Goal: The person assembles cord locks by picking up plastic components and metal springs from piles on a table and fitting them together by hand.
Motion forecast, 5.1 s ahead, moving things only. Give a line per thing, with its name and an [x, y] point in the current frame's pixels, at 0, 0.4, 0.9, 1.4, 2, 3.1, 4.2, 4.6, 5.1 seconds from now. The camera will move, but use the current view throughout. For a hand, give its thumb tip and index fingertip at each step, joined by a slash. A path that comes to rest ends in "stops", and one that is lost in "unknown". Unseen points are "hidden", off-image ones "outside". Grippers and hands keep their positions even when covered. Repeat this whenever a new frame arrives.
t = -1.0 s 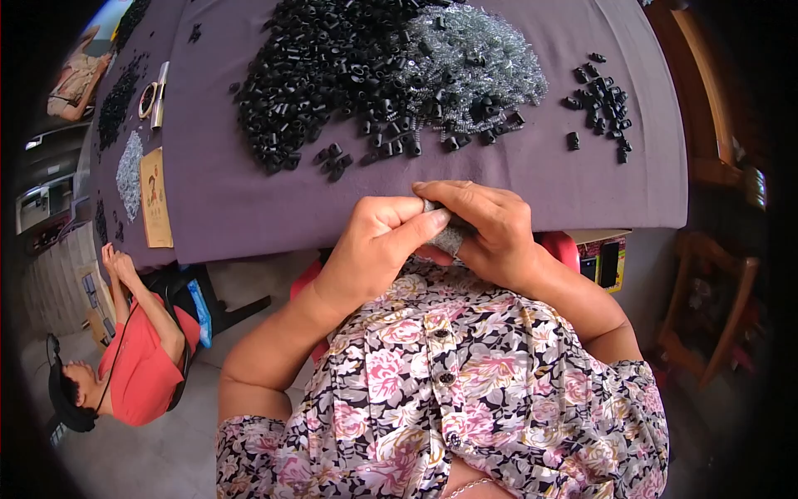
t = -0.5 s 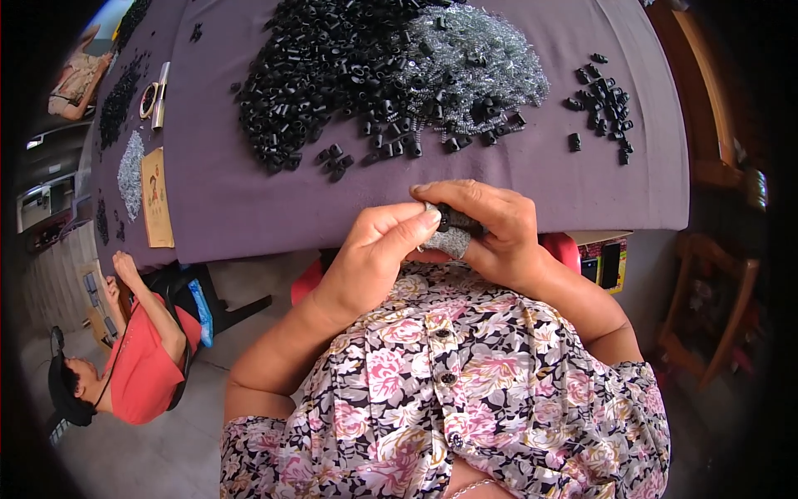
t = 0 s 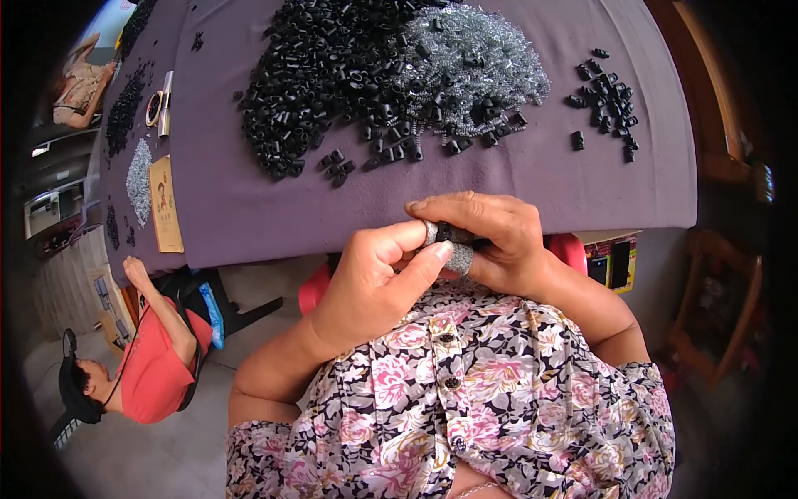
black plastic cord lock: [446, 233] [444, 237] [441, 227] [444, 221] [448, 208] [444, 183] hidden hidden hidden
left hand: [446, 250]/[447, 267] [439, 251]/[434, 272] [437, 236]/[425, 248] [441, 228]/[429, 233] [440, 215]/[427, 226] [442, 185]/[452, 201] [447, 180]/[456, 202] [448, 179]/[459, 197] [438, 170]/[453, 187]
right hand: [434, 256]/[421, 209] [445, 253]/[423, 208] [456, 247]/[439, 199] [459, 240]/[449, 202] [464, 225]/[464, 209] [461, 207]/[443, 164] [460, 203]/[443, 159] [459, 201]/[441, 159] [455, 197]/[435, 156]

